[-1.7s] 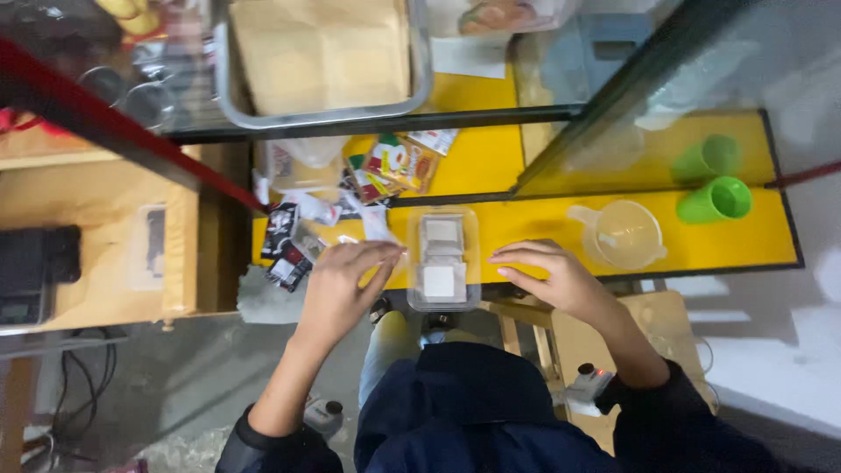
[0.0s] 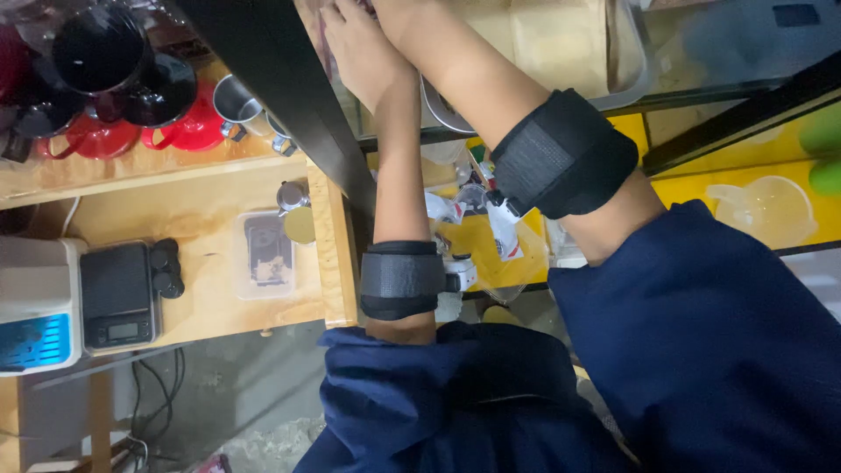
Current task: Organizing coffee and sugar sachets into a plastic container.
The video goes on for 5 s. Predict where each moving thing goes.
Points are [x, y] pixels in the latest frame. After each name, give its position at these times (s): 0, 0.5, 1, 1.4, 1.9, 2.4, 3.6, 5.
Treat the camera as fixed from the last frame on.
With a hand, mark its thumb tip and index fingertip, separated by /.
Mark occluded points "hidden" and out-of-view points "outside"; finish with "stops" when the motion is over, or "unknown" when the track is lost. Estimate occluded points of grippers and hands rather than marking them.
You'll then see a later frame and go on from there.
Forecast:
stack of white sachets: hidden hidden [439, 88] [704, 249] [587, 183] [555, 152] [595, 165] [595, 165]
left hand: [383, 5]/outside [377, 7]/outside [397, 83]/[349, 35] [495, 267]/[495, 230] [498, 224]/[511, 191] [483, 189]/[450, 186] [473, 183]/[450, 186] [552, 241]/[551, 229]

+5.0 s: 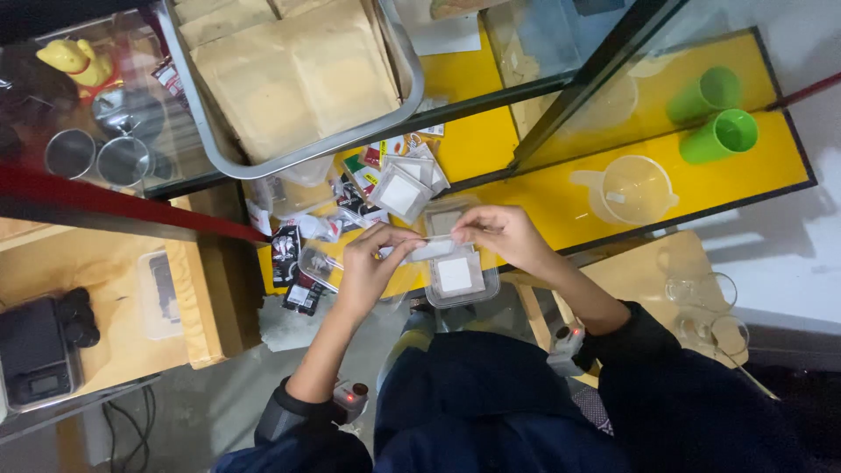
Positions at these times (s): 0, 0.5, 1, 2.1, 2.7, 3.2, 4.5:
white square sachet: [435, 248] [436, 252] [437, 232] [441, 227] [444, 253] [450, 267] [447, 283]
left hand: [416, 246]/[414, 235] [420, 247]/[419, 239] [406, 245]/[404, 238] [395, 243]/[390, 239] [413, 258]/[412, 250] [416, 269]/[417, 253] [430, 268]/[430, 252]
right hand: [463, 234]/[456, 227] [461, 246]/[455, 239] [466, 231]/[460, 226] [462, 237]/[462, 229] [458, 260]/[453, 232] [455, 273]/[452, 247] [462, 253]/[452, 237]

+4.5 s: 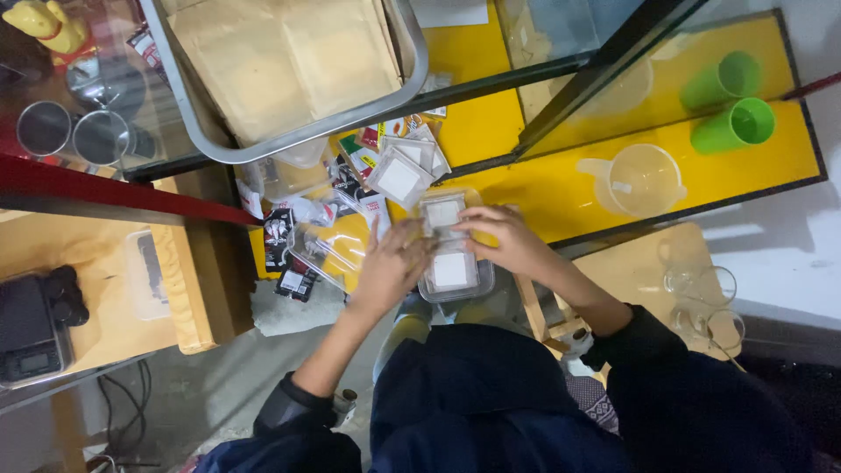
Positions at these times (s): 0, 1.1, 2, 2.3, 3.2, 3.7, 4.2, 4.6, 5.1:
white square sachet: [399, 177] [405, 183] [423, 240] [423, 242] [444, 260] [443, 271] stops
left hand: [431, 260]/[432, 244] [379, 200]/[376, 193] [409, 241]/[401, 226] [404, 245]/[387, 217] [385, 234]/[387, 227] [417, 265]/[420, 252] [432, 270]/[438, 251] [428, 272]/[439, 227] [430, 252]/[427, 220]
right hand: [464, 246]/[455, 228] [441, 182]/[437, 180] [438, 241]/[437, 229] [451, 243]/[448, 234] [463, 259]/[456, 233] [457, 276]/[450, 249] [453, 268]/[452, 246] [456, 262]/[452, 226] [461, 244]/[451, 224]

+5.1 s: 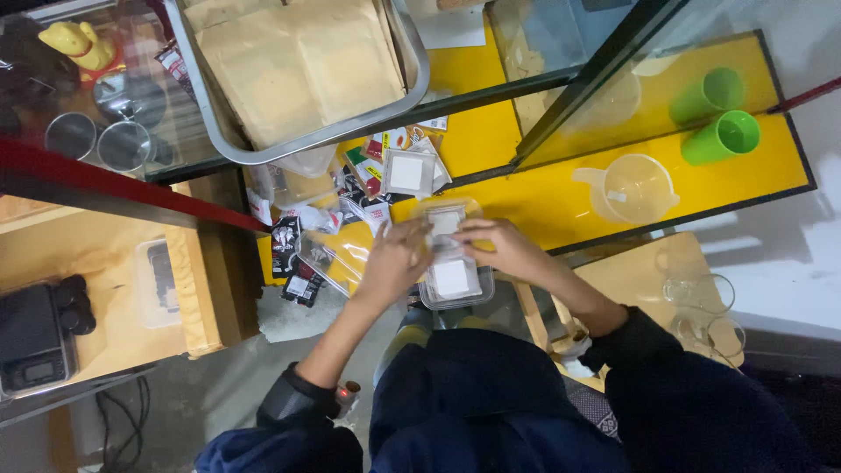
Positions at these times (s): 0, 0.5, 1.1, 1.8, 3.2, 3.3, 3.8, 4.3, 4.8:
white square sachet: [407, 172] [409, 173] [411, 168] [425, 222] [426, 241] [429, 242] [430, 243] [442, 249] [445, 271]
left hand: [434, 259]/[431, 228] [394, 204]/[385, 185] [397, 191]/[385, 173] [396, 231]/[394, 220] [414, 254]/[399, 233] [430, 268]/[408, 232] [432, 267]/[418, 242] [412, 255]/[407, 245] [410, 264]/[413, 251]
right hand: [464, 251]/[454, 232] [431, 177]/[421, 154] [431, 168]/[430, 160] [454, 222]/[454, 216] [462, 242]/[455, 233] [461, 241]/[455, 227] [458, 256]/[451, 239] [468, 242]/[458, 230] [460, 265]/[455, 245]

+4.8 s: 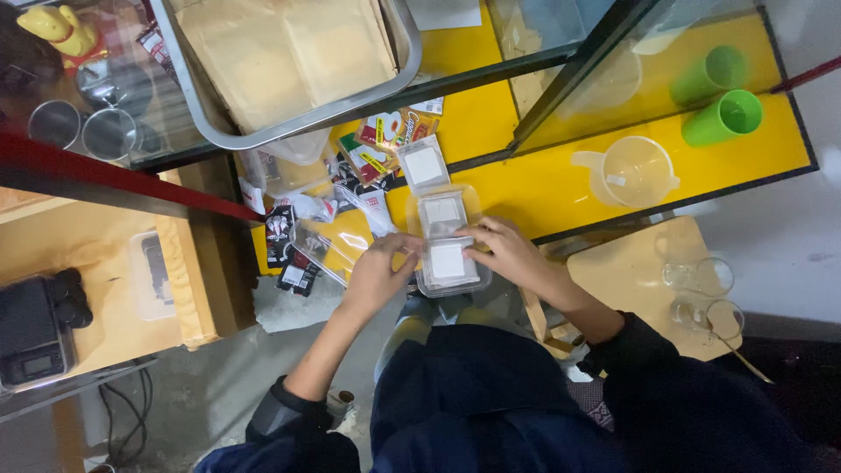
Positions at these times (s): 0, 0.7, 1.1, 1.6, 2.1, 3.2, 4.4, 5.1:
white square sachet: [422, 164] [422, 164] [422, 164] [423, 169] [431, 160] [440, 246] [436, 237] [442, 266]
left hand: [413, 255]/[415, 242] [434, 283]/[440, 270] [425, 258]/[427, 245] [405, 204]/[402, 181] [409, 197]/[394, 161] [420, 254]/[421, 241] [423, 239]/[419, 236] [418, 261]/[420, 243]
right hand: [464, 255]/[458, 235] [460, 277]/[453, 263] [463, 256]/[455, 241] [446, 177]/[445, 156] [449, 172]/[448, 170] [459, 246]/[460, 238] [457, 242]/[451, 232] [451, 261]/[445, 242]

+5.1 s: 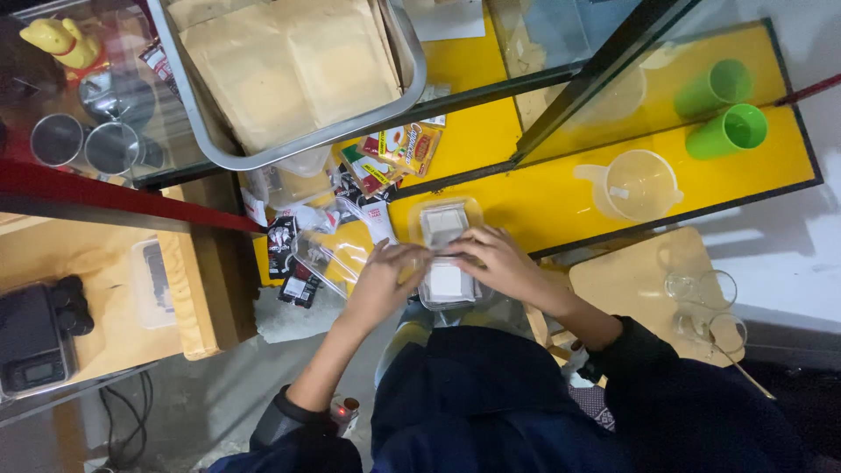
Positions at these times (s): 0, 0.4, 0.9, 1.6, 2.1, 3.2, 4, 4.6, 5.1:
left hand: [422, 268]/[424, 251] [437, 297]/[445, 252] [440, 291]/[448, 254] [379, 280]/[352, 244] [307, 254]/[275, 222] [358, 291]/[348, 240] [425, 263]/[402, 239] [419, 272]/[402, 236] [421, 276]/[402, 236]
right hand: [455, 269]/[449, 249] [455, 293]/[447, 240] [457, 288]/[451, 240] [470, 260]/[451, 237] [311, 221]/[300, 206] [384, 325]/[370, 284] [479, 243]/[482, 204] [478, 243]/[481, 204] [482, 249]/[479, 209]

